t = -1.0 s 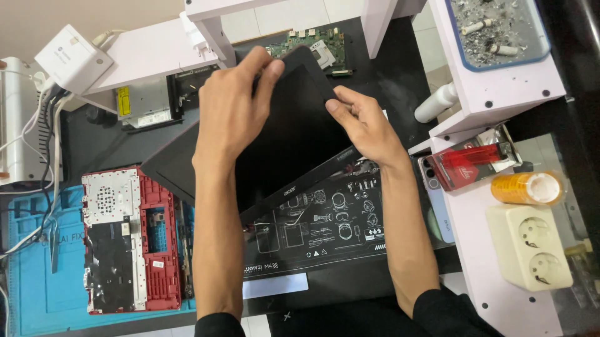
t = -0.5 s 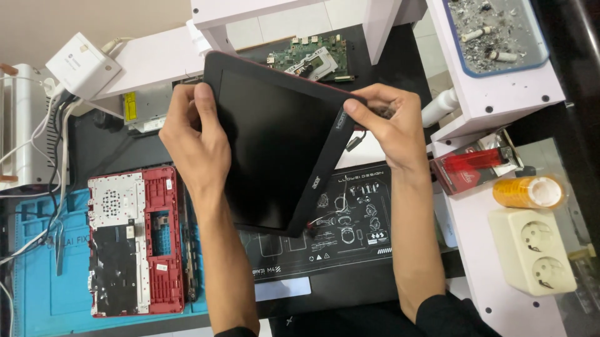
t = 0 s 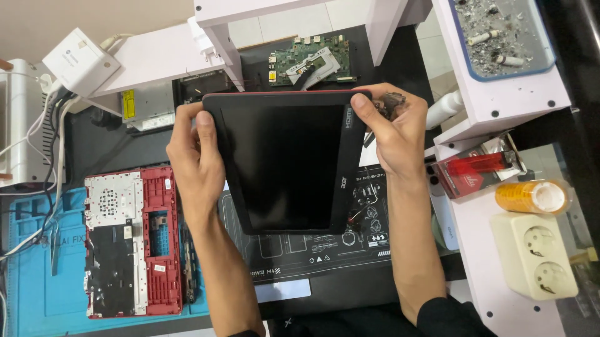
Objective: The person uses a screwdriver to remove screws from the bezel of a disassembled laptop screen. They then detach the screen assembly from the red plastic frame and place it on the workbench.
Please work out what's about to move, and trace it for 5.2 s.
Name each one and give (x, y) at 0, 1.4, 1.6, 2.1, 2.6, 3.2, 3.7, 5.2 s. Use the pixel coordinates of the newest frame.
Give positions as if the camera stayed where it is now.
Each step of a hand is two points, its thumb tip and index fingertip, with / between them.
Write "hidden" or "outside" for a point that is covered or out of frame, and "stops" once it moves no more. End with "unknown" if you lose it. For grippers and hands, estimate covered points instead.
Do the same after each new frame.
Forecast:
black Acer laptop screen assembly: (284, 159) (289, 159) (284, 158) (287, 157) (284, 158) (274, 156) (272, 153) (276, 178)
left hand: (201, 111)/(210, 114) (303, 88)/(287, 89) (337, 89)/(315, 90) (342, 88)/(321, 92) (347, 89)/(312, 96) (315, 72)/(288, 82) (259, 56)/(242, 80) (210, 175)/(188, 179)
right hand: (355, 100)/(356, 97) (344, 107)/(347, 95) (343, 105)/(347, 95) (343, 106)/(348, 96) (337, 110)/(343, 101) (312, 135)/(315, 115) (313, 132)/(315, 132) (288, 171)/(289, 157)

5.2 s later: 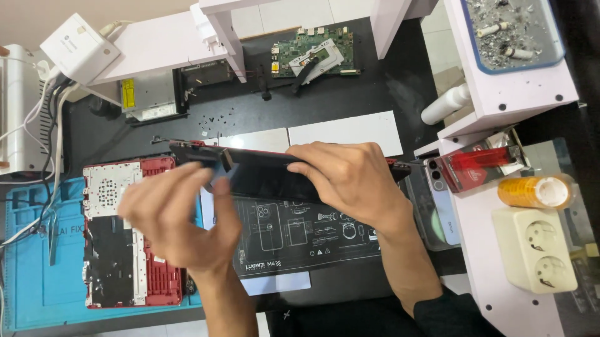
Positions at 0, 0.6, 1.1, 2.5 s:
black Acer laptop screen assembly: (281, 174) (296, 187) (294, 169) (313, 173)
left hand: (215, 170)/(192, 174) (260, 171)/(257, 165) (238, 159)/(233, 159) (259, 157)/(253, 161)
right hand: (294, 167)/(295, 153) (323, 189)/(317, 147) (362, 146)/(359, 127) (378, 113)/(372, 113)

